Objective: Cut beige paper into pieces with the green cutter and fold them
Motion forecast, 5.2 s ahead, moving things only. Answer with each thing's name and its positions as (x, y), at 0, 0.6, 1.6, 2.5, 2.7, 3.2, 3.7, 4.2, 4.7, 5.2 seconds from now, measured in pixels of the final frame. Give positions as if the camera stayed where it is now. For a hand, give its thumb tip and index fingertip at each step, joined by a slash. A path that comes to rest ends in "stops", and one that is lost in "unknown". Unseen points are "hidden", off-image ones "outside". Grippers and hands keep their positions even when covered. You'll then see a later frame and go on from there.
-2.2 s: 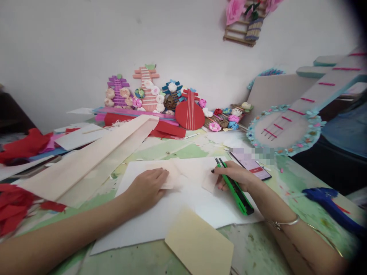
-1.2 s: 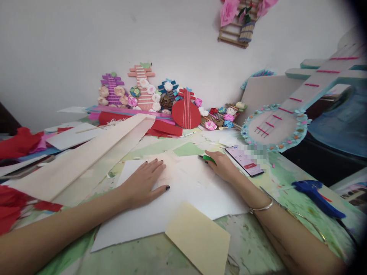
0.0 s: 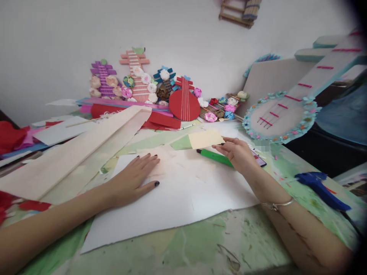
small beige paper piece: (189, 166) (179, 172) (178, 177) (183, 185) (182, 186) (182, 185) (181, 186) stops
stack of beige paper pieces: (158, 160) (146, 161) (139, 166) stops
left hand: (156, 183)/(160, 161) (156, 177)/(156, 161) (166, 179)/(179, 175) (175, 193)/(180, 198) (176, 192)/(180, 198) (175, 187)/(177, 190) (175, 188)/(176, 191) (177, 188)/(175, 190) stops
right hand: (220, 145)/(223, 139) (195, 188)/(186, 182) (194, 182)/(187, 186) (195, 190)/(189, 194) (192, 187)/(185, 194) (188, 190)/(185, 190) (189, 189)/(185, 193) (187, 189)/(186, 189) (188, 190)/(186, 190) (189, 191)/(183, 192)

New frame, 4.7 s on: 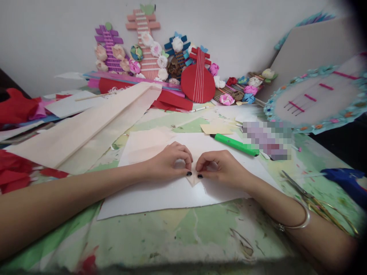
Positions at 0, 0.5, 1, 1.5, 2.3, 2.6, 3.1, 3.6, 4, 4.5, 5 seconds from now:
left hand: (189, 171)/(187, 173) (190, 172)/(188, 173) (189, 171)/(189, 172) (191, 174)/(192, 179) (183, 213)/(193, 186) (182, 216)/(194, 186) (183, 220)/(193, 186) (190, 232)/(201, 186) (190, 234)/(201, 186) (189, 237)/(195, 192) (181, 237)/(191, 185)
right hand: (201, 173)/(199, 173) (201, 175)/(196, 175) (201, 175)/(195, 176) (203, 174)/(192, 179) (203, 174)/(194, 173) (203, 174)/(198, 171) (203, 173)/(200, 171) (203, 173)/(199, 171) (204, 177)/(198, 172) (212, 173)/(204, 170) (210, 169)/(200, 173)

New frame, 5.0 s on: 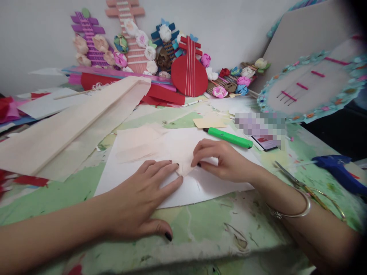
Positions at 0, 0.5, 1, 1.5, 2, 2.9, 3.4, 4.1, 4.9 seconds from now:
small beige paper piece: (185, 163) (187, 164) (187, 163) (183, 162) (180, 162) (178, 160) (186, 155) (186, 153) (181, 153)
left hand: (174, 237)/(184, 182) (171, 236)/(185, 182) (170, 236)/(185, 178) (165, 221)/(183, 179) (159, 201)/(178, 175) (154, 185)/(172, 161) (161, 207)/(184, 169) (167, 195)/(179, 164) (171, 168)/(176, 161)
right hand: (203, 165)/(192, 169) (203, 171)/(196, 179) (208, 166)/(199, 172) (199, 187)/(190, 191) (198, 187)/(190, 193) (199, 184)/(192, 191) (201, 158)/(196, 160) unknown

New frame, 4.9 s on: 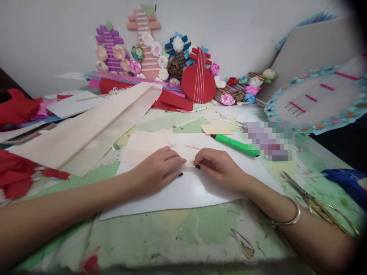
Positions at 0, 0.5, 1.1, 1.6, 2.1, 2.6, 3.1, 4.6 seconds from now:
small beige paper piece: (190, 157) (189, 161) (189, 165) (190, 172) (190, 175) (190, 176) (189, 176) (188, 171)
left hand: (181, 171)/(185, 165) (178, 167)/(184, 169) (179, 170)/(182, 175) (183, 170)/(186, 177) (183, 173)/(187, 171) (184, 173)/(186, 174) (183, 172)/(185, 174) (178, 189)/(191, 184)
right hand: (201, 166)/(195, 168) (204, 169)/(194, 171) (204, 171)/(197, 178) (199, 173)/(190, 176) (196, 175)/(193, 172) (196, 175)/(192, 173) stops

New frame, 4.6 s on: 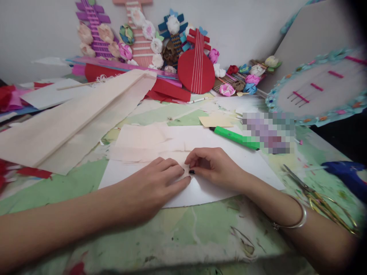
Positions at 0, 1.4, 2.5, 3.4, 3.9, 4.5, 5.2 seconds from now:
left hand: (173, 187)/(188, 180) (172, 188)/(194, 183) (170, 188)/(188, 185) (170, 186)/(184, 182) (177, 166)/(185, 164) (178, 165)/(185, 164) (179, 165)/(185, 168)
right hand: (194, 169)/(187, 167) (197, 172)/(189, 165) (198, 170)/(197, 166) (202, 180)/(187, 187) (202, 184)/(188, 192) (202, 185)/(189, 194) (200, 187)/(187, 192)

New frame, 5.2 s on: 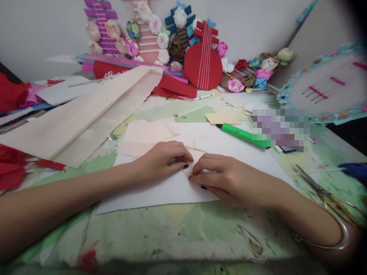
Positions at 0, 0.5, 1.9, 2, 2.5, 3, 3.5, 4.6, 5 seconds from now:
left hand: (186, 162)/(191, 165) (187, 167)/(194, 165) (178, 180)/(191, 177) (178, 179)/(191, 177) (178, 179)/(191, 176) (179, 180)/(190, 177) (181, 184)/(194, 182) (176, 188)/(189, 189) (179, 198)/(195, 187)
right hand: (207, 185)/(194, 189) (204, 186)/(196, 191) (211, 180)/(200, 184) (212, 181)/(201, 185) (207, 181)/(201, 185) (208, 171)/(206, 168) (205, 170)/(201, 172) stops

